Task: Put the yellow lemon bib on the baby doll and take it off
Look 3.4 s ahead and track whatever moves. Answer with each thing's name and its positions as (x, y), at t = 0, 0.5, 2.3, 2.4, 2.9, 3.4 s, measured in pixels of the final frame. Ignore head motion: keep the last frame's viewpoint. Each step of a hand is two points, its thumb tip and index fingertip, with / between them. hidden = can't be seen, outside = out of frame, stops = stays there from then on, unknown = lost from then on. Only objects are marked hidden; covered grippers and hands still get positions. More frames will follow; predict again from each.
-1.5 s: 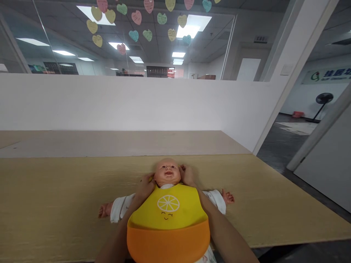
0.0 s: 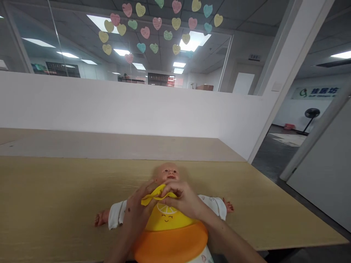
yellow lemon bib with orange pocket: (168, 221) (170, 218) (228, 183) stops
left hand: (156, 196)/(155, 182) (135, 199)/(136, 194) (146, 227)/(140, 240) stops
right hand: (159, 202)/(161, 200) (178, 178)/(181, 177) (268, 191)/(272, 192) (271, 192)/(275, 193) (264, 202)/(261, 199) (260, 195)/(261, 193)

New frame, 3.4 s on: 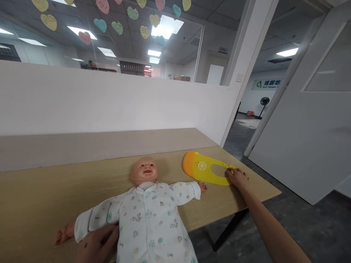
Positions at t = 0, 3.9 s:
baby doll in white pajamas: (149, 226) (146, 163)
left hand: (120, 229)/(118, 241) (136, 129)/(140, 123)

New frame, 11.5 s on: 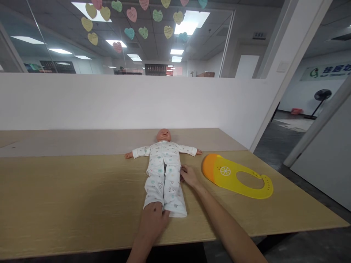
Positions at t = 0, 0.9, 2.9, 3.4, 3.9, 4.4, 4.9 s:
yellow lemon bib with orange pocket: (230, 174) (230, 174) (230, 174) (229, 172) (226, 170) (224, 182) (188, 235)
left hand: (162, 208)/(161, 211) (164, 209)/(163, 214) (154, 217)/(164, 212) (153, 217)/(165, 212) (153, 219)/(167, 214) (162, 224)/(164, 214) (143, 238)/(148, 217)
right hand: (181, 174)/(177, 170) (181, 174)/(177, 171) (281, 202)/(282, 200) (256, 191)/(254, 188) (238, 175)/(237, 171) (234, 161)/(229, 156) (212, 183)/(199, 167)

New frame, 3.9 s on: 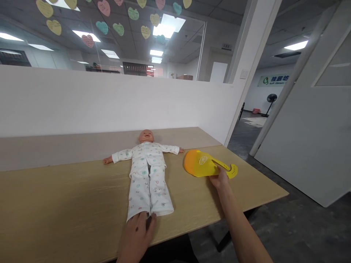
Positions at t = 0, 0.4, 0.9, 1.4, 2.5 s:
yellow lemon bib with orange pocket: (205, 164) (203, 174) (172, 227) (148, 159) (148, 153)
left hand: (138, 223)/(153, 215) (148, 225)/(150, 214) (128, 243)/(133, 221) (131, 149)/(132, 149) (139, 140)/(140, 141)
right hand: (215, 167)/(215, 163) (211, 155)/(207, 151) (191, 176)/(180, 162) (162, 122)/(159, 124) (157, 134)/(157, 136)

